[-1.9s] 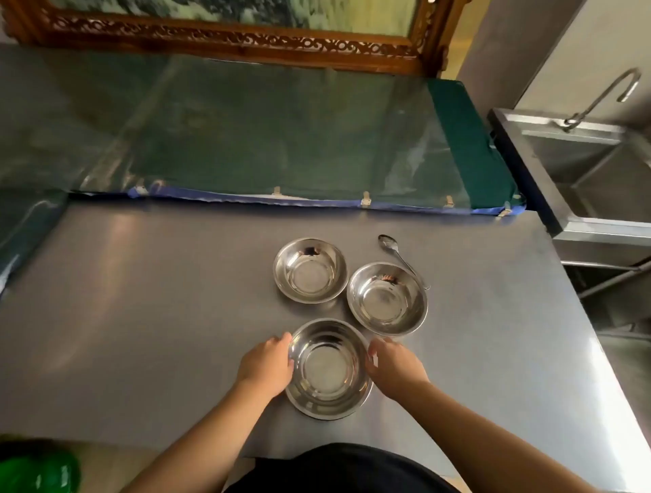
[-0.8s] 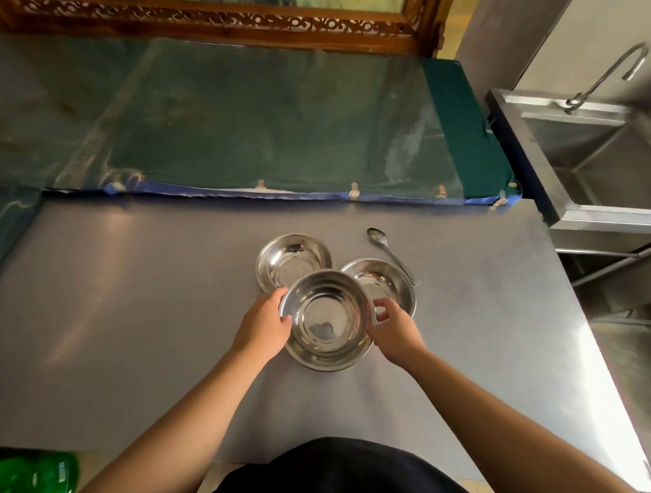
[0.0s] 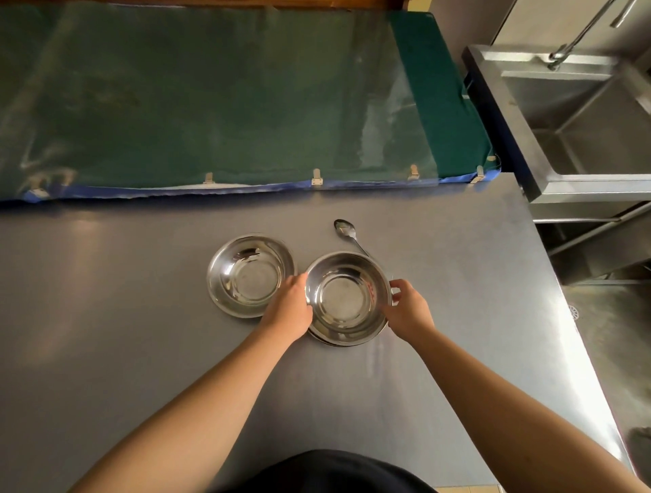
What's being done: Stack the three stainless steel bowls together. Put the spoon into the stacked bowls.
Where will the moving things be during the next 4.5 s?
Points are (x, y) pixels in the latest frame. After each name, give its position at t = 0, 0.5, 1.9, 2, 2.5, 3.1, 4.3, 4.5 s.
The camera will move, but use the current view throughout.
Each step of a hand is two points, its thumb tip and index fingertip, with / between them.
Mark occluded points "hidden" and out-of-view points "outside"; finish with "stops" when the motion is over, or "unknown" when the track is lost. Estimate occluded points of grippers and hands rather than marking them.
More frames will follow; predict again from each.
stainless steel bowl: (346, 297) (346, 302) (257, 277) (254, 274) (253, 277) (262, 279) (268, 281) (269, 281)
metal spoon: (357, 243) (357, 243) (357, 243) (357, 243) (357, 243) (357, 243) (357, 243) (326, 276)
left hand: (306, 306)/(308, 276) (319, 310)/(310, 282) (226, 273)/(218, 260) (223, 271)/(216, 258) (222, 273)/(215, 260) (229, 280)/(219, 259) (236, 300)/(233, 280) (236, 301)/(233, 281)
right hand: (380, 298)/(387, 286) (380, 306)/(386, 293) (296, 283)/(301, 262) (291, 280)/(296, 259) (290, 276)/(292, 272) (320, 265)/(323, 257) (349, 270)/(346, 268) (326, 278)/(335, 277)

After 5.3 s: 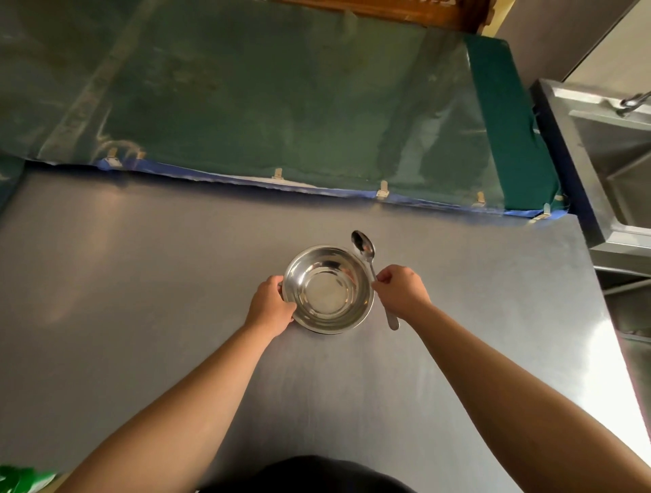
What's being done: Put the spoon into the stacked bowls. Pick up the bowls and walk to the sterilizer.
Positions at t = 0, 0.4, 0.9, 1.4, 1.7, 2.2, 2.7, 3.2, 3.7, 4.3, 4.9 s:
stainless steel bowl: (328, 289) (317, 301) (309, 315) (310, 315) (309, 328) (360, 387) outside outside hidden hidden hidden
metal spoon: (375, 278) (294, 331) (266, 364) (226, 390) (163, 442) hidden hidden hidden hidden hidden hidden
left hand: (292, 305)/(290, 283) (279, 317)/(281, 296) (271, 331)/(271, 311) (283, 322)/(264, 294) (281, 326)/(274, 307) (328, 368)/(321, 340) outside outside unknown
right hand: (380, 283)/(377, 287) (348, 313)/(343, 318) (332, 325)/(332, 323) (340, 319)/(354, 303) (342, 346)/(356, 329) (402, 410)/(413, 391) outside outside unknown

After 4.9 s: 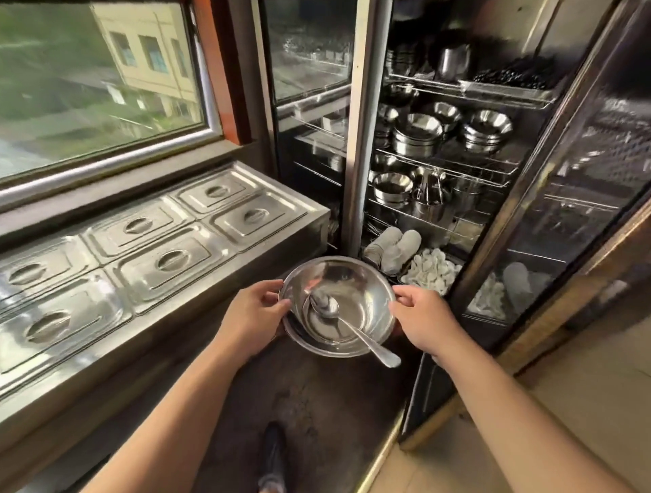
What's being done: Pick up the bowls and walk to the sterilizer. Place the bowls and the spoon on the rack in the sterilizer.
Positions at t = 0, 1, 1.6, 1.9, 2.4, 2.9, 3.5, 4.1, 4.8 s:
stainless steel bowl: (337, 306) (410, 160) (470, 150) (482, 156) (486, 159) stops
metal spoon: (351, 327) (412, 172) (472, 161) (484, 167) (488, 167) (487, 161) (486, 163) (456, 168) (433, 205)
left hand: (291, 301)/(290, 287) (386, 151)/(388, 148) (454, 137)/(451, 142) (469, 142)/(463, 145) (476, 145)/(472, 150) (470, 158)/(468, 148) (430, 177)/(433, 166) (419, 178)/(432, 164) (426, 182)/(433, 163)
right hand: (394, 305)/(390, 306) (444, 178)/(435, 168) (492, 149)/(492, 159) (498, 159)/(507, 162) (501, 164)/(510, 163) (490, 163)/(505, 157) (490, 169)/(491, 169) (462, 173)/(459, 173) (432, 202)/(432, 205)

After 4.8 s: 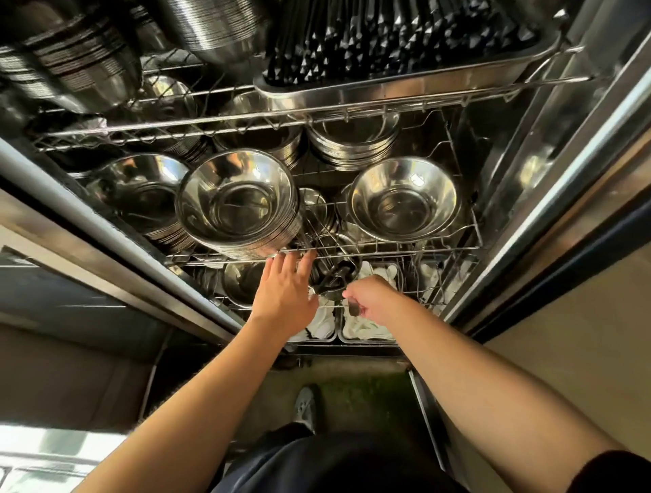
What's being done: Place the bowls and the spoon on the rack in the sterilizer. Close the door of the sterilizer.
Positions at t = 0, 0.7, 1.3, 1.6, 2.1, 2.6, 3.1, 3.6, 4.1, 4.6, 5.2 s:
stainless steel bowl: (403, 199) (403, 199) (403, 199) (403, 199) (401, 199) (376, 207) (356, 212) stops
metal spoon: (348, 298) (340, 287) hidden hidden hidden hidden hidden hidden hidden hidden hidden
left hand: (321, 291)/(309, 245) (319, 293)/(308, 246) (323, 287)/(310, 245) (356, 259)/(342, 226) (393, 238)/(368, 197) (372, 247)/(342, 209) (348, 250)/(325, 214) (336, 248)/(323, 219) (325, 282)/(309, 240) (306, 317)/(299, 272) unknown
right hand: (345, 298)/(347, 295) (338, 299)/(342, 293) (358, 275)/(358, 273) (395, 235)/(397, 232) (405, 224)/(445, 191) (387, 234)/(419, 202) (367, 240)/(397, 208) (366, 253)/(391, 222) (384, 267)/(395, 220) (388, 312)/(410, 278) unknown

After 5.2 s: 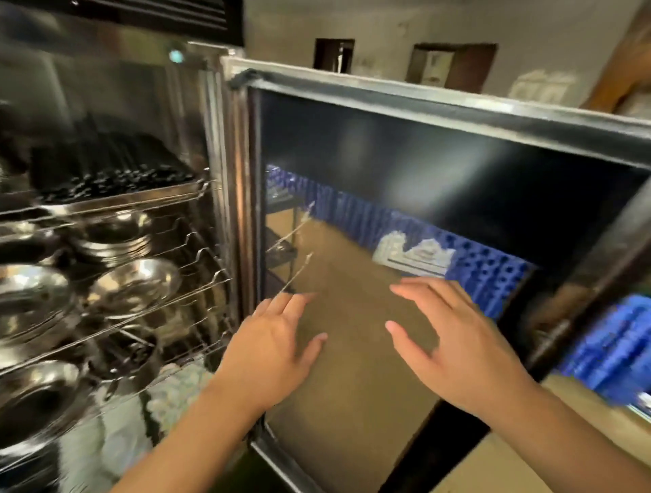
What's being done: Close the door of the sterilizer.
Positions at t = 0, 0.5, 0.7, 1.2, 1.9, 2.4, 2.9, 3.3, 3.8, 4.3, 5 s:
glass sterilizer door: (397, 274) (473, 318) (483, 342) (512, 404) outside (124, 455) (4, 350) (29, 301) (30, 270) (16, 257) (79, 281)
left hand: (327, 335)/(316, 294) (642, 365)/(582, 276) (594, 328)/(575, 260) (617, 373)/(586, 305) outside outside outside outside outside outside outside
right hand: (390, 324)/(391, 291) outside outside (563, 373)/(588, 288) outside/(356, 443) outside outside outside outside outside outside

